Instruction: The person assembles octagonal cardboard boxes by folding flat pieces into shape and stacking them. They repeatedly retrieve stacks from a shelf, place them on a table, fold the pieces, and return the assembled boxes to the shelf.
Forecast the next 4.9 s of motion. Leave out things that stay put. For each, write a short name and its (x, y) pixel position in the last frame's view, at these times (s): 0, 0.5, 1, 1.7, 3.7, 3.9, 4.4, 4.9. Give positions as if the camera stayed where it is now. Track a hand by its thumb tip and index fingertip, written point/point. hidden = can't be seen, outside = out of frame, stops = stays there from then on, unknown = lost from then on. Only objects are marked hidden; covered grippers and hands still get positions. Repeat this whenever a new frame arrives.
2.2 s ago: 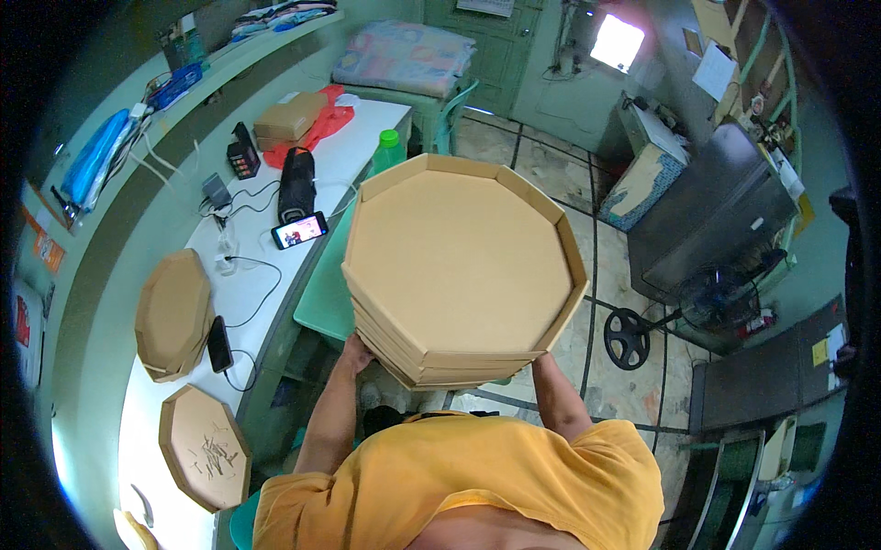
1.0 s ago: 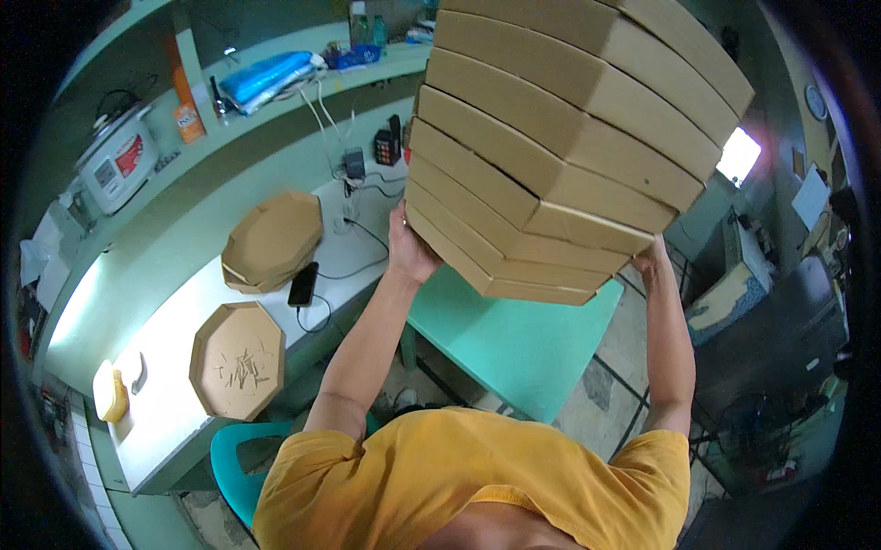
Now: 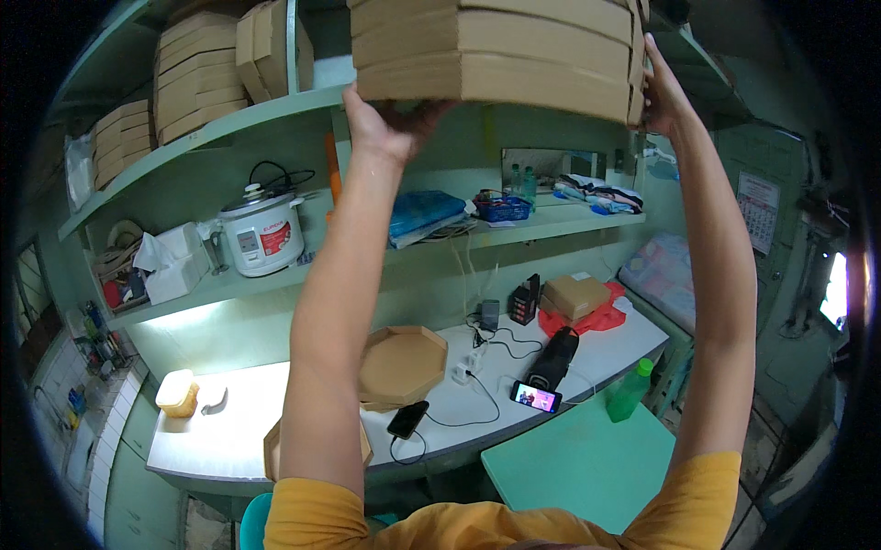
tall stack of octagonal cardboard boxes: (498, 52) (438, 39) (409, 52) (384, 56) hidden hidden hidden hidden
octagonal cardboard tray: (402, 364) (402, 364) (402, 364) (402, 364) (402, 364) (395, 368) (449, 369) (585, 380)
octagonal cardboard tray: hidden hidden hidden hidden hidden hidden (376, 356) (391, 366)
left hand: (368, 75)/(404, 66) (331, 36)/(355, 23) (315, 48)/(330, 42) (292, 61)/(298, 66) (412, 397)/(405, 379) (416, 406)/(412, 392) (428, 431)/(435, 423) (416, 404)/(407, 398)
right hand: (648, 38)/(621, 70) outside/(550, 16) (504, 4)/(505, 29) (474, 18)/(472, 36) (418, 211)/(425, 181) (464, 272)/(474, 256) (488, 394)/(498, 391) (643, 403)/(648, 400)

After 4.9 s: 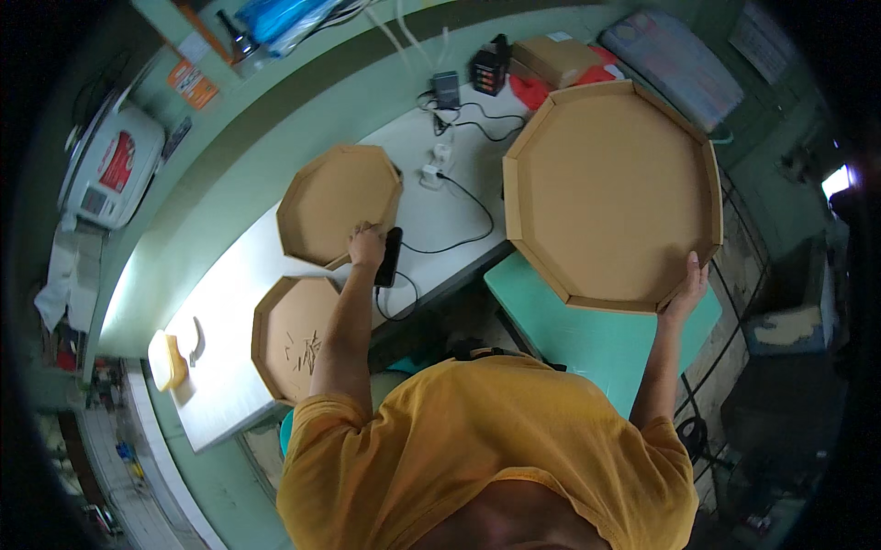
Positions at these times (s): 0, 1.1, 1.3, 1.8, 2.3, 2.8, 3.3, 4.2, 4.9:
octagonal cardboard tray: (613, 195) (717, 356) (719, 351) (715, 337) (701, 354) (699, 348) (705, 359) hidden hidden
octagonal cardboard tray: (339, 203) (718, 332) (708, 326) (700, 314) (710, 343) (707, 331) (740, 340) hidden hidden
left hand: (386, 236)/(373, 230) (659, 353)/(663, 340) (648, 363)/(652, 352) (656, 352)/(664, 342) (703, 323)/(704, 308) (650, 356)/(658, 336) (657, 362)/(657, 356) unknown
right hand: (694, 253)/(694, 241) (740, 330)/(768, 323) (728, 329)/(758, 326) (681, 349)/(714, 343) (702, 346)/(705, 333) (628, 382)/(664, 365) (661, 388)/(691, 389) unknown

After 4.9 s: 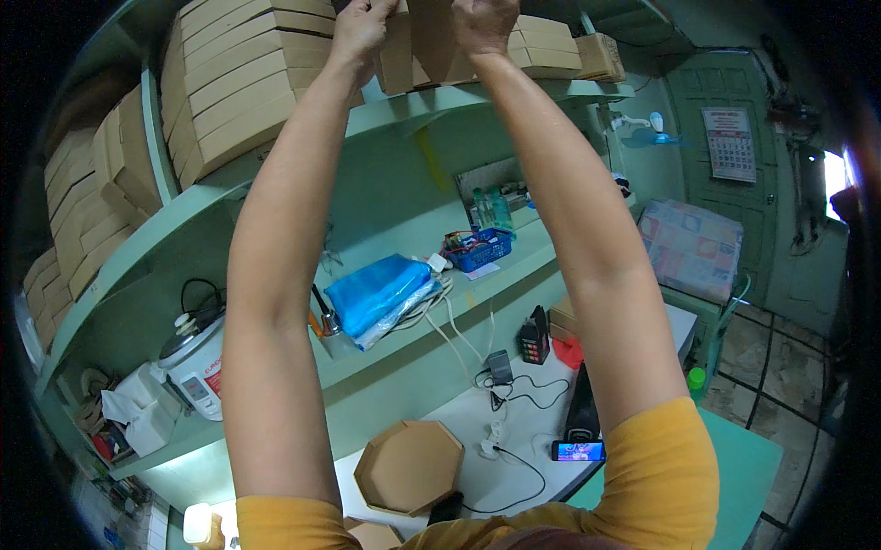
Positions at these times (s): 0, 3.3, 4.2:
octagonal cardboard tray: (409, 466) (409, 466) (427, 480)
left hand: outside (356, 455)/(345, 444) outside
right hand: outside (757, 249)/(738, 197) (536, 513)/(537, 499)

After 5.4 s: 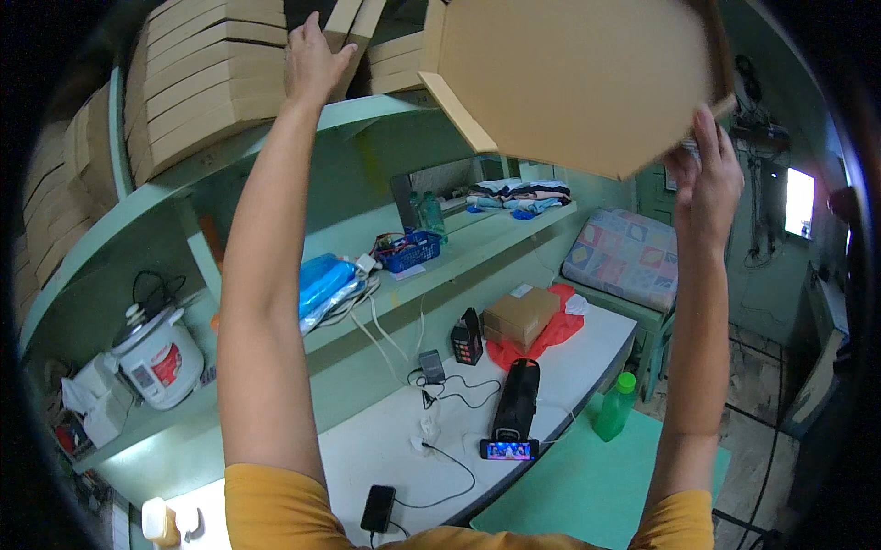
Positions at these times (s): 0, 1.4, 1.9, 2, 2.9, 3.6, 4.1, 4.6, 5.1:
octagonal cardboard tray: (363, 34) (335, 69) (336, 69) (335, 71) (328, 65) stops
octagonal cardboard tray: (337, 34) (313, 76) (320, 72) (320, 74) (312, 61) stops
octagonal cardboard tray: (578, 76) (366, 64) (351, 69) (350, 71) (350, 60) stops
left hand: (352, 41)/(314, 15) (322, 37)/(313, 29) (313, 60)/(306, 52) (311, 61)/(303, 51) (341, 159)/(352, 123) outside outside unknown
right hand: (704, 113)/(692, 107) (362, 3)/outside (357, 37)/(384, 13) (354, 39)/(387, 14) (479, 18)/outside outside/(626, 543) outside/(619, 543) outside outside

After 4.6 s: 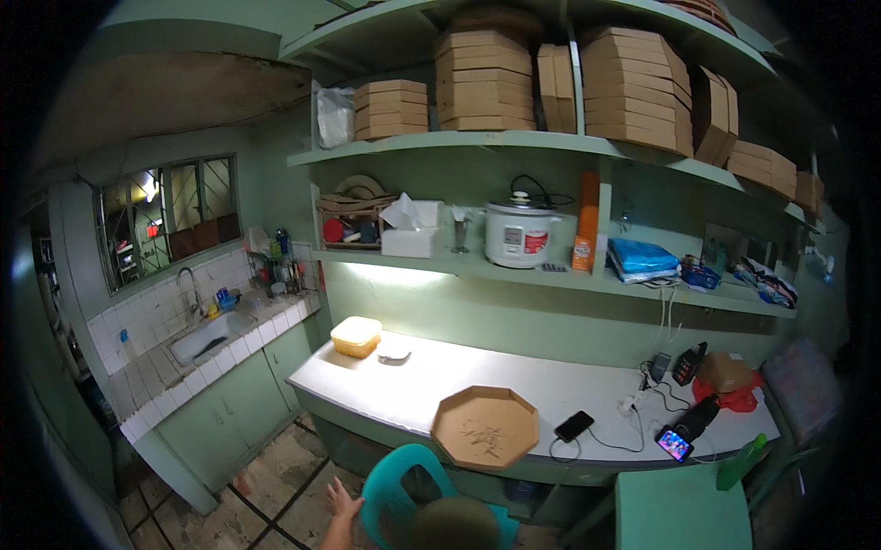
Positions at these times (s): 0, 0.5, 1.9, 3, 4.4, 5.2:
round olive cushion: (454, 525) (454, 525) (454, 525) (449, 535) (384, 496) (384, 496)
teal plastic chair: (413, 498) (413, 498) (410, 504) (421, 502) (365, 493) (353, 483)
left hand: (365, 498)/(334, 480) (393, 513)/(382, 498) (378, 497)/(369, 478) (367, 497)/(357, 482) (331, 485)/(327, 478) (321, 482)/(314, 456)
right hand: outside/(507, 533) (400, 512)/(412, 496) outside outside outside outside

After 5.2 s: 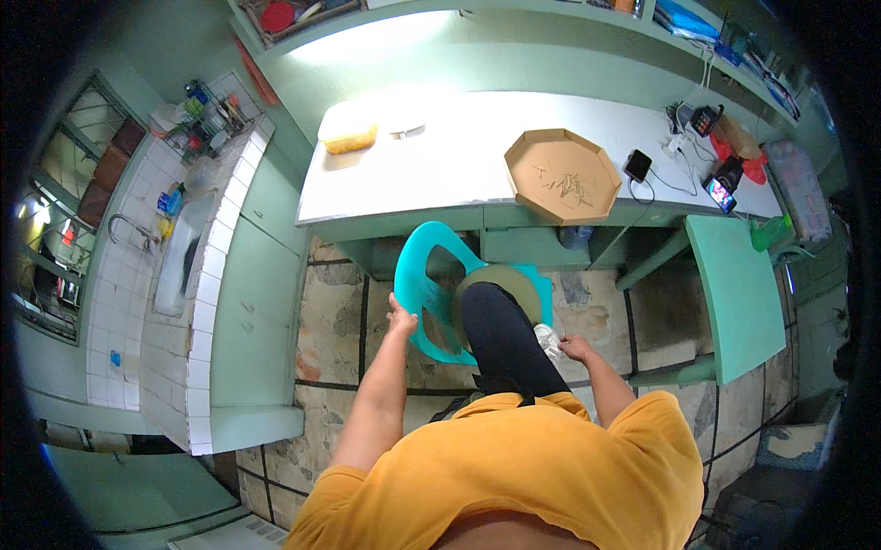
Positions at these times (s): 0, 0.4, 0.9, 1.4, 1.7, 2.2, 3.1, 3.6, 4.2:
right hand: (557, 346)/(559, 342) (538, 210)/(536, 201) unknown

